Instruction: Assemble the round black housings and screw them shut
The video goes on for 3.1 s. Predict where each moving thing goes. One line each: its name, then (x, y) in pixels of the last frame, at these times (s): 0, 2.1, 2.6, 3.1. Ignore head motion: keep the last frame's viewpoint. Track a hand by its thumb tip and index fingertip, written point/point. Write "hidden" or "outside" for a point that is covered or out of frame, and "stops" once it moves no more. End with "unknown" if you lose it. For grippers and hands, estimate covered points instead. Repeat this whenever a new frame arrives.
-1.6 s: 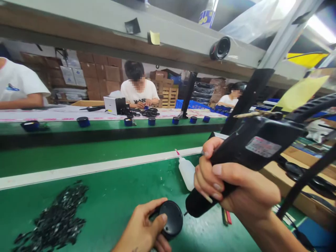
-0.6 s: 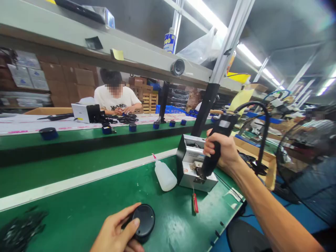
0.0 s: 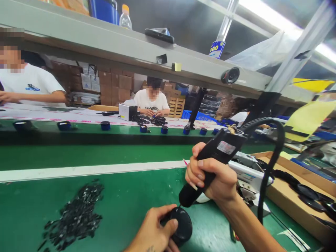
black electric screwdriver: (209, 165) (208, 188) (254, 175) (281, 167)
left hand: (179, 216)/(171, 207) (182, 217)/(180, 212) (180, 214)/(170, 205) (185, 216)/(171, 205)
right hand: (196, 163)/(195, 156) (188, 202)/(186, 183) unknown

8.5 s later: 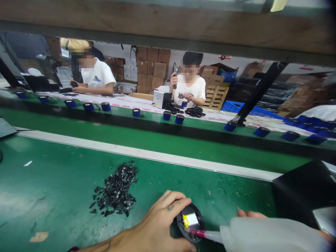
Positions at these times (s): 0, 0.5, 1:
left hand: outside/(193, 203) outside/(194, 204) (181, 232)/(181, 188)

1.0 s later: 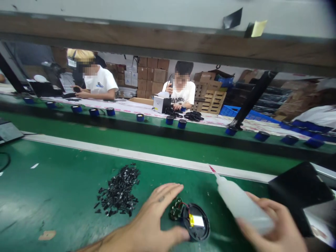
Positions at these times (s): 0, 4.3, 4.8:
round black housing: (196, 222) (197, 221) (202, 237)
thin gray round pad: hidden (202, 235) (203, 224)
left hand: (182, 231)/(182, 189) (181, 234)/(197, 235) (189, 212)/(203, 219)

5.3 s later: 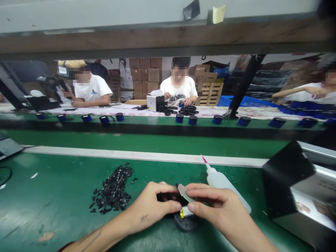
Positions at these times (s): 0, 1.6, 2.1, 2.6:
thin gray round pad: (185, 193) (183, 217) stops
left hand: (181, 206)/(186, 196) (181, 199)/(182, 204) (182, 210)/(185, 204) (180, 212)/(184, 204)
right hand: (189, 204)/(184, 194) (191, 219)/(182, 225) unknown

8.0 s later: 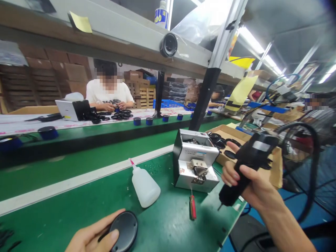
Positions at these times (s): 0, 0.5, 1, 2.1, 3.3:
black electric screwdriver: (247, 168) (246, 167) (211, 149) (225, 138) (111, 172)
right hand: (245, 165)/(231, 151) (222, 164)/(231, 167) (194, 150)/(198, 142) (173, 159)/(183, 153) (81, 190)/(95, 177)

